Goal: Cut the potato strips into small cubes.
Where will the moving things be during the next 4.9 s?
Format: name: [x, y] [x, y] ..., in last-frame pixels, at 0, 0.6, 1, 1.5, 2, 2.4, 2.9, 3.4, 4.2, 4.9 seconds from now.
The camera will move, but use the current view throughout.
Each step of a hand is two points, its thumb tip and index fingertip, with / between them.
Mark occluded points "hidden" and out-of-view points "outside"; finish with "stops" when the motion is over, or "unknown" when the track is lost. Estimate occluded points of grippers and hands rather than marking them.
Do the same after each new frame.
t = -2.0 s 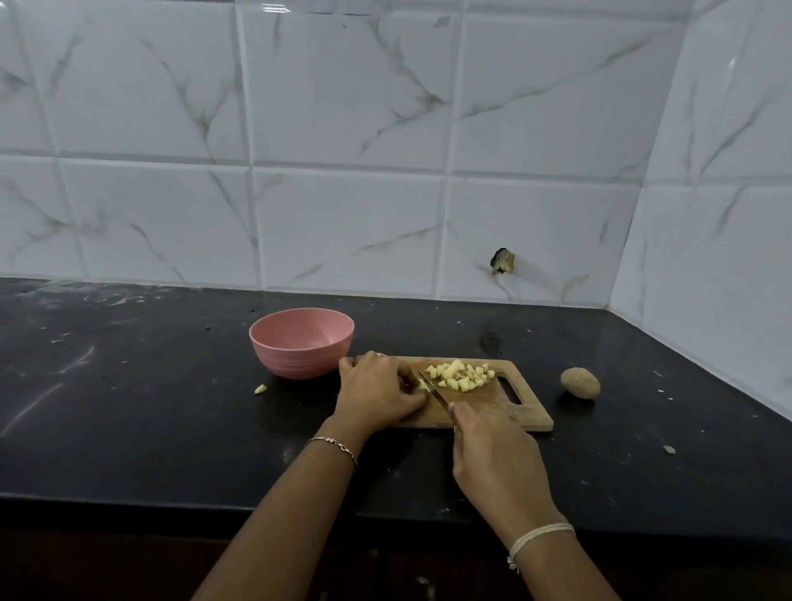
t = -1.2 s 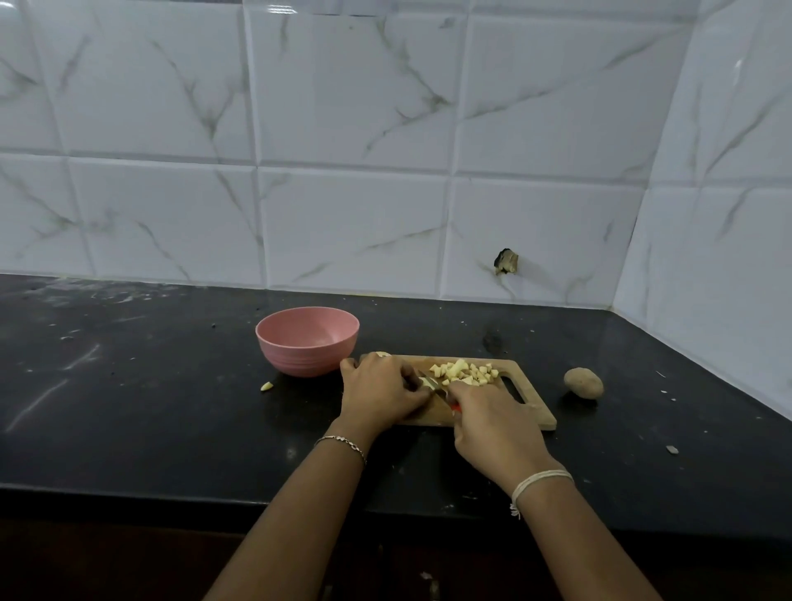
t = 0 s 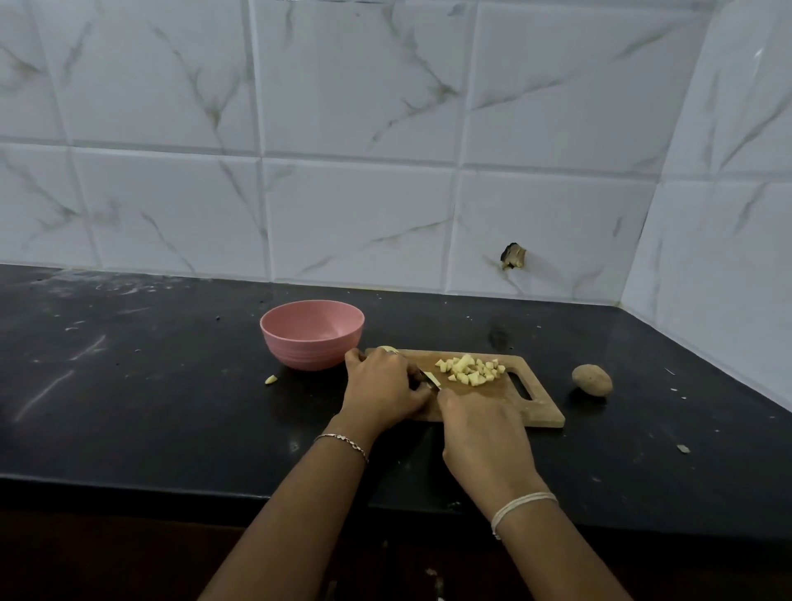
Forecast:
red-handled knife: [434, 388] [441, 396] [471, 409] [480, 390] [476, 396] [474, 399] [483, 406] [488, 396] [458, 396] [458, 393]
potato strips: [429, 378] [429, 378] [430, 380] [429, 383] [424, 379] [421, 381] [449, 389] [443, 386] stops
left hand: [426, 375]/[417, 377] [427, 374]/[417, 379] [422, 371]/[417, 374] [437, 380]/[440, 371] [432, 374]/[438, 371] [436, 378]/[452, 355] [449, 384]/[450, 374] [442, 377]/[438, 372] [439, 376]/[436, 380] [435, 377]/[428, 382]
right hand: [441, 414]/[432, 395] [457, 417]/[438, 390] [483, 408]/[469, 392] [485, 400]/[478, 379] [481, 404]/[480, 391] [486, 410]/[472, 389] [499, 414]/[483, 394] [503, 417]/[489, 373] [474, 418]/[460, 376] [481, 420]/[465, 370]

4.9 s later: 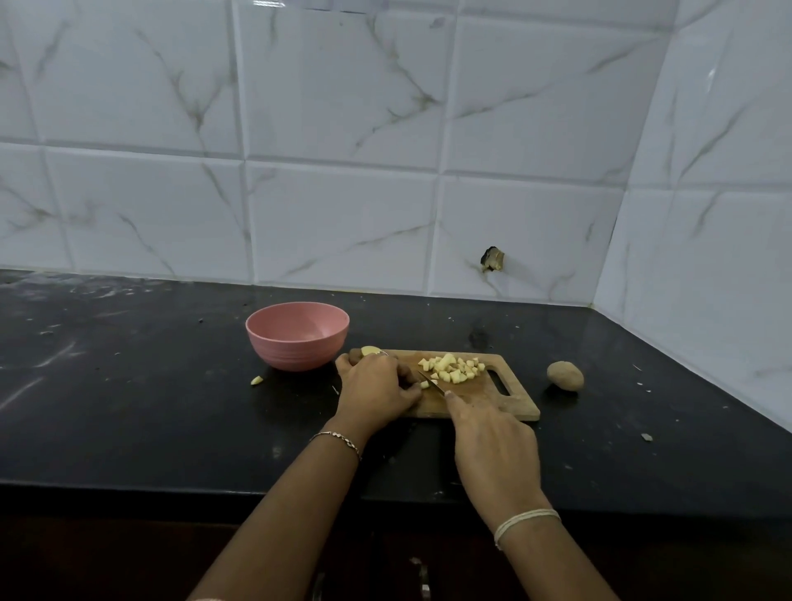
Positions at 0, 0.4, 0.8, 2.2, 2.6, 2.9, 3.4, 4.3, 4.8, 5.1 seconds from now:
potato strips: [423, 384] [420, 383] hidden [403, 373] [412, 371] [418, 378] stops
left hand: [419, 375]/[412, 380] [419, 371]/[414, 377] [420, 371]/[412, 376] [410, 374]/[395, 357] [414, 364]/[400, 365] [421, 370]/[405, 371] stops
right hand: [462, 415]/[447, 367] [455, 416]/[445, 372] [442, 410]/[430, 381] [468, 402]/[455, 368] [468, 401]/[455, 365] [467, 400]/[455, 365] [468, 404]/[460, 379] [449, 410]/[438, 399] [451, 409]/[443, 402] [441, 416]/[435, 397]

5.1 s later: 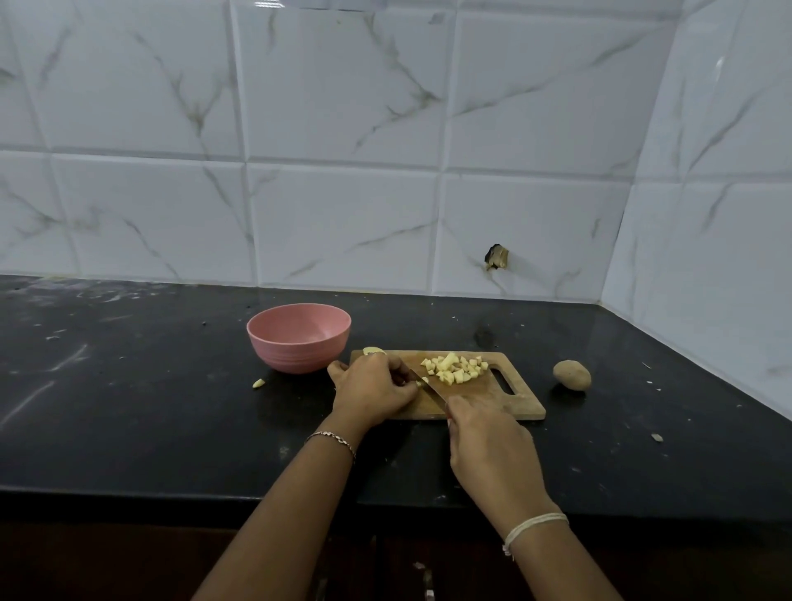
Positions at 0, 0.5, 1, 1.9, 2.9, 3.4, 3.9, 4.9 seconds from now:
red-handled knife: [436, 395] [438, 388] [433, 397] [434, 402] [440, 391] [426, 389] [428, 389] [442, 374]
potato strips: [421, 382] [416, 383] [408, 382] [394, 379] [402, 381] [404, 380] [406, 380] [412, 376]
left hand: [414, 372]/[409, 374] [417, 374]/[405, 377] [407, 375]/[405, 378] [373, 353]/[375, 353] [401, 370]/[407, 370] [402, 371]/[405, 369] [400, 371]/[395, 367] [407, 365]/[402, 367]
right hand: [443, 418]/[437, 399] [454, 409]/[440, 388] [444, 415]/[436, 399] [446, 414]/[439, 405] [450, 401]/[442, 389] [441, 403]/[426, 394] [441, 404]/[432, 394] [458, 395]/[444, 377]

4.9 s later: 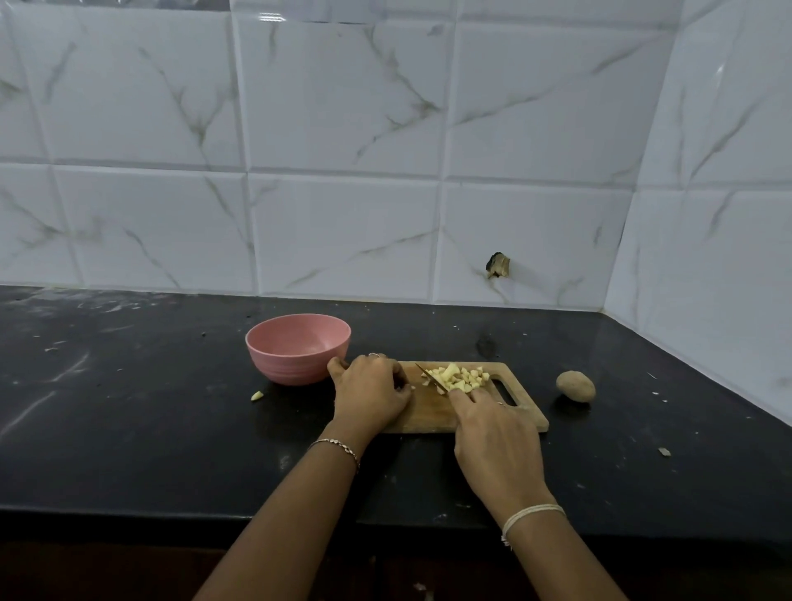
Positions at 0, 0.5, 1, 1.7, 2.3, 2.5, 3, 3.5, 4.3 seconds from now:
red-handled knife: [443, 387] [452, 387] [454, 388] [441, 400] [451, 383] [445, 388] [440, 387] [440, 408] [420, 397]
potato slice: hidden hidden hidden [373, 400] [369, 397] [366, 395] [408, 391] stops
left hand: [407, 376]/[403, 379] [437, 374]/[443, 362] [435, 368]/[437, 362] [365, 360]/[374, 331] [357, 388]/[367, 366] [370, 397]/[365, 378] [418, 399]/[404, 381] stops
right hand: [459, 409]/[445, 390] [468, 401]/[461, 373] [471, 398]/[463, 377] [452, 409]/[447, 396] [463, 391]/[462, 378] [459, 393]/[457, 379] [456, 410]/[447, 368] [454, 418]/[444, 377] [436, 417]/[422, 376]

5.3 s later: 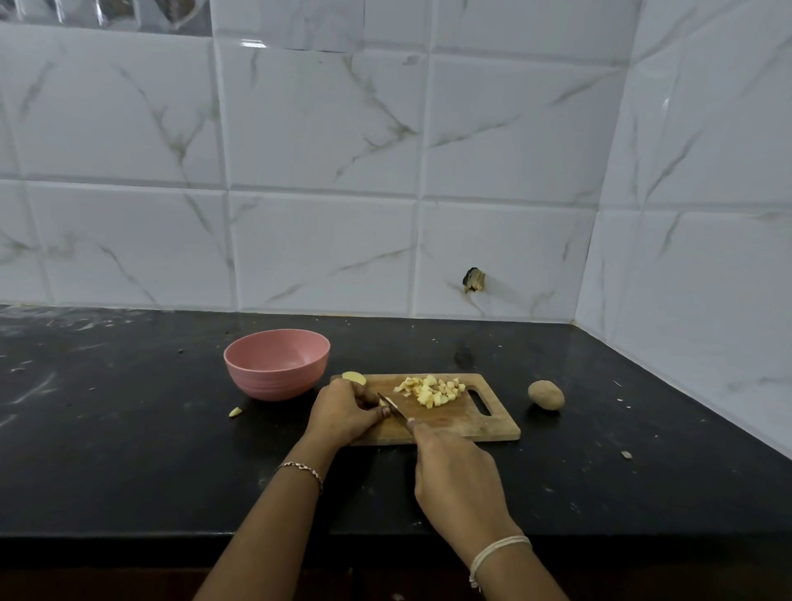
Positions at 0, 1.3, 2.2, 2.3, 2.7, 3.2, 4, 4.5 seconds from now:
red-handled knife: [401, 416] [415, 428] [434, 398] [432, 400] [426, 409] [430, 422] [462, 420] [430, 427]
potato slice: [385, 404] [389, 405] [380, 402] [377, 401] [374, 402] [389, 408] [414, 417] [404, 411]
left hand: [388, 408]/[376, 399] [384, 403]/[375, 398] [385, 402]/[379, 393] [381, 398]/[375, 393] [377, 403]/[369, 377] [413, 415]/[425, 400] [411, 405]/[405, 403] [403, 399]/[397, 407]
right hand: [413, 450]/[405, 397] [435, 442]/[418, 421] [444, 411]/[434, 378] [441, 413]/[438, 385] [446, 424]/[432, 391] [448, 435]/[435, 415] [474, 438]/[466, 401] [445, 453]/[436, 398]

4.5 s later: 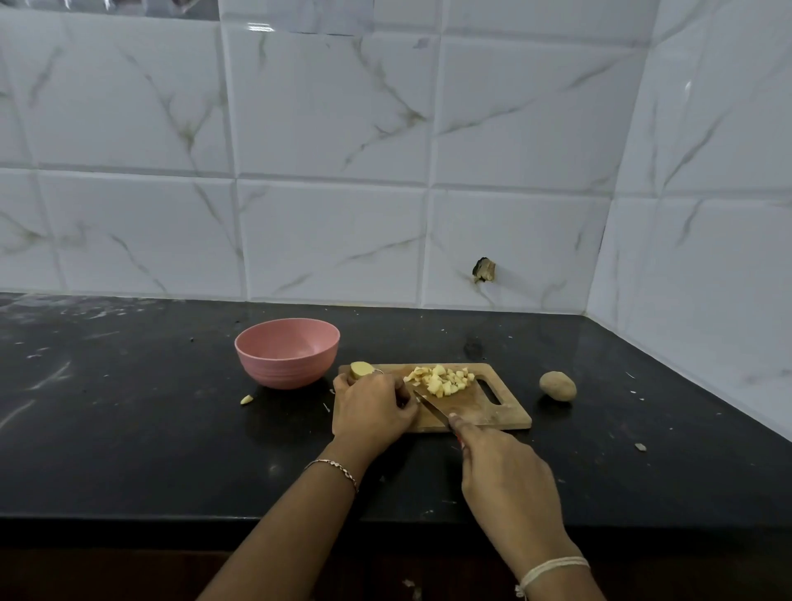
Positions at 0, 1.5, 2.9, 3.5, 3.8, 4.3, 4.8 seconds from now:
potato slice: [415, 400] hidden [384, 389] [398, 393] [400, 395] [402, 398] [407, 395]
left hand: [413, 389]/[408, 396] [407, 384]/[401, 387] [386, 385]/[385, 380] [404, 397]/[385, 397] [406, 398]/[401, 383] [400, 392]/[396, 387] [405, 390]/[393, 393]
right hand: [457, 443]/[447, 388] [475, 429]/[450, 378] [470, 417]/[457, 383] [470, 417]/[460, 385] [470, 419]/[460, 389] [462, 422]/[447, 384] [451, 423]/[439, 388]

